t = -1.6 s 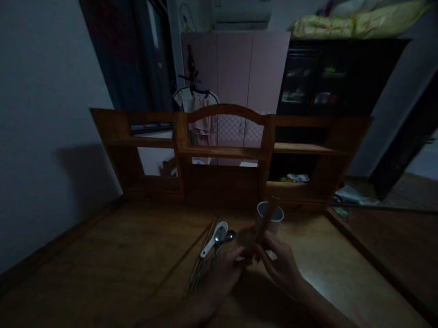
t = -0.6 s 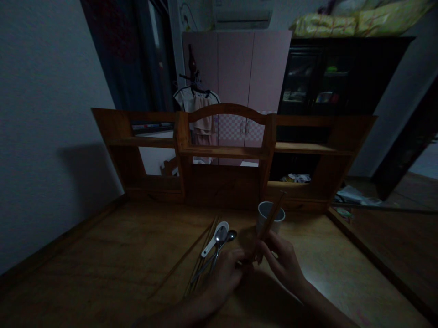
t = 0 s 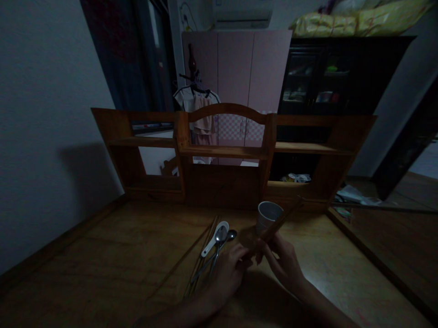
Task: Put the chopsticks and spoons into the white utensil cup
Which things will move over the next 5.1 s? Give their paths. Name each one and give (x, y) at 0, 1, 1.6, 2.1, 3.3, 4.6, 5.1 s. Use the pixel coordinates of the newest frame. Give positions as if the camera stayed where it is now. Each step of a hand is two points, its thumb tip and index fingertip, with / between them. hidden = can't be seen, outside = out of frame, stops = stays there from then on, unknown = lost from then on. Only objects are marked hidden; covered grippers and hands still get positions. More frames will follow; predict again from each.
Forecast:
wooden chopsticks: (274, 229) (278, 231) (278, 233) (279, 234) (276, 235) (278, 237) (282, 240)
left hand: (251, 260)/(258, 261) (255, 256)/(258, 261) (253, 255)/(258, 264) (254, 260)/(259, 268) (252, 266)/(258, 272) (250, 265)/(259, 269) (252, 265)/(262, 265)
right hand: (262, 244)/(261, 245) (260, 246)/(259, 243) (262, 247)/(258, 240) (263, 246)/(258, 238) (265, 243)/(258, 242) (264, 245)/(259, 250) (264, 249)/(262, 256)

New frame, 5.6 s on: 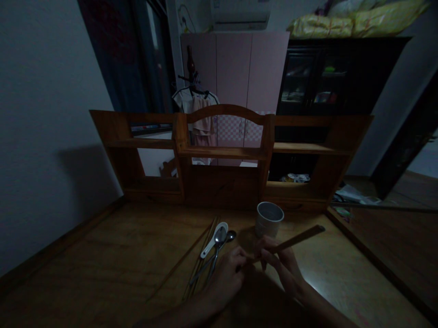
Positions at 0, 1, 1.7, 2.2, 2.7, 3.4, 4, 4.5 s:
wooden chopsticks: (287, 244) (290, 241) (284, 237) (267, 225) (268, 224) (272, 225) (271, 232) (295, 170)
left hand: (251, 267)/(260, 271) (248, 269)/(263, 266) (250, 268)/(261, 272) (253, 264)/(263, 262) (254, 264)/(262, 262) (255, 268)/(261, 267) (257, 270)/(253, 281) (253, 257)/(251, 277)
right hand: (263, 250)/(262, 262) (268, 246)/(264, 258) (267, 239)/(263, 253) (258, 238)/(257, 238) (258, 238)/(258, 240) (269, 232)/(267, 233) (275, 223)/(275, 232) (298, 169)/(295, 173)

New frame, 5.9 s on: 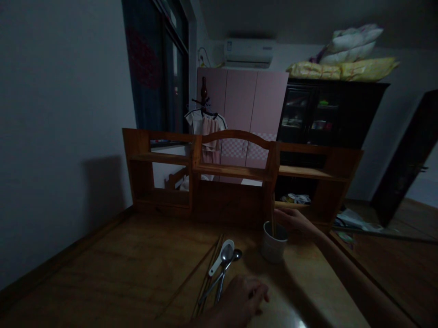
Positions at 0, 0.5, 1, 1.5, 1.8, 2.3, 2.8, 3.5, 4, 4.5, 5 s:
left hand: (267, 285)/(270, 303) (245, 254)/(245, 258) (218, 242)/(216, 244) (224, 251)/(216, 247) (221, 252)/(215, 249) (219, 254)/(215, 249) (219, 253)/(214, 249) (218, 252)/(215, 250) (217, 250)/(214, 250) stops
right hand: (276, 209)/(276, 214) (264, 263)/(260, 264) (252, 272)/(257, 285) (252, 273)/(257, 287) (251, 274)/(256, 287) (251, 275)/(256, 288) stops

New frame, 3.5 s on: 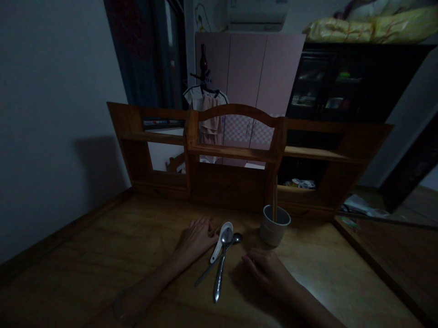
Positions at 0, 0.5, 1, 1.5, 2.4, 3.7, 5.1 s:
wooden chopsticks: hidden (200, 257) (201, 256) (200, 255) (199, 252) (194, 250) (220, 235)
left hand: (215, 234)/(212, 231) (214, 232)/(211, 231) (215, 231)/(210, 232) (216, 230)/(211, 232) (213, 220)/(211, 225) (207, 216)/(212, 214) (218, 238)/(225, 224)
right hand: (246, 259)/(251, 272) (246, 259)/(252, 273) (246, 259)/(252, 273) (247, 260)/(251, 273) (247, 260)/(251, 274) (246, 261)/(251, 274) (247, 260)/(245, 264)

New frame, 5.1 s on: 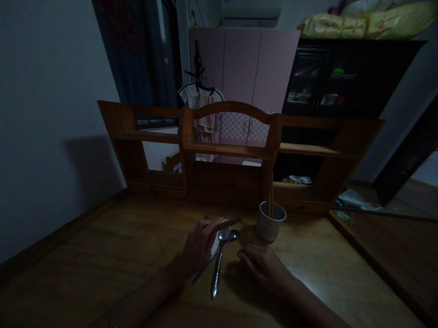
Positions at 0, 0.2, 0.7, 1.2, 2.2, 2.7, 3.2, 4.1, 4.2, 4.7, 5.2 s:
wooden chopsticks: (212, 231) (248, 259) (279, 256) (284, 232) (271, 237) (259, 232) (259, 232) (268, 225) (282, 216) (290, 192) (283, 199)
wooden chopsticks: hidden (190, 242) (190, 242) (181, 262) (187, 247) (191, 239) stops
left hand: (214, 235)/(220, 221) (229, 260)/(245, 249) (237, 260)/(249, 246) (207, 222)/(202, 223) (227, 239)/(236, 233) (241, 268)/(258, 263) (242, 271)/(260, 266) (239, 271)/(253, 253) (236, 263)/(248, 245) (232, 256)/(242, 234) (231, 255)/(241, 233)
right hand: (244, 256)/(242, 259) (247, 262)/(246, 237) (272, 253)/(268, 250) (288, 226)/(285, 224) (277, 225)/(280, 232) (257, 239)/(255, 240) (257, 239)/(256, 242) (270, 225)/(268, 230) (287, 209)/(284, 214) (286, 191)/(287, 200) (280, 198)/(278, 203)

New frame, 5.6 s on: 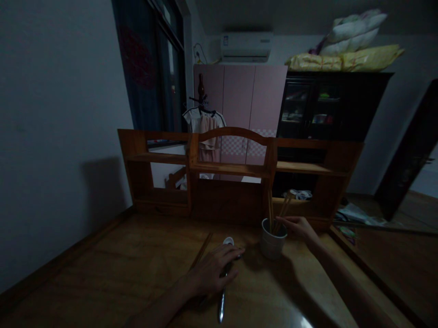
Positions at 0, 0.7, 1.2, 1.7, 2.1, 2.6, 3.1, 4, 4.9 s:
wooden chopsticks: (198, 256) (198, 256) (198, 256) (198, 256) (198, 256) (198, 256) hidden hidden (225, 268)
left hand: (237, 275)/(245, 250) (237, 276)/(245, 252) (236, 277)/(246, 253) (236, 277)/(245, 252) (236, 277)/(245, 252) (236, 276)/(245, 253) (221, 247)/(222, 234) unknown
right hand: (278, 219)/(277, 222) (281, 212)/(279, 213) (281, 211)/(282, 214) (281, 212)/(284, 216) (280, 213)/(283, 216) (280, 213)/(281, 213) (280, 215)/(279, 216) (265, 271)/(267, 280) (253, 264)/(248, 261)

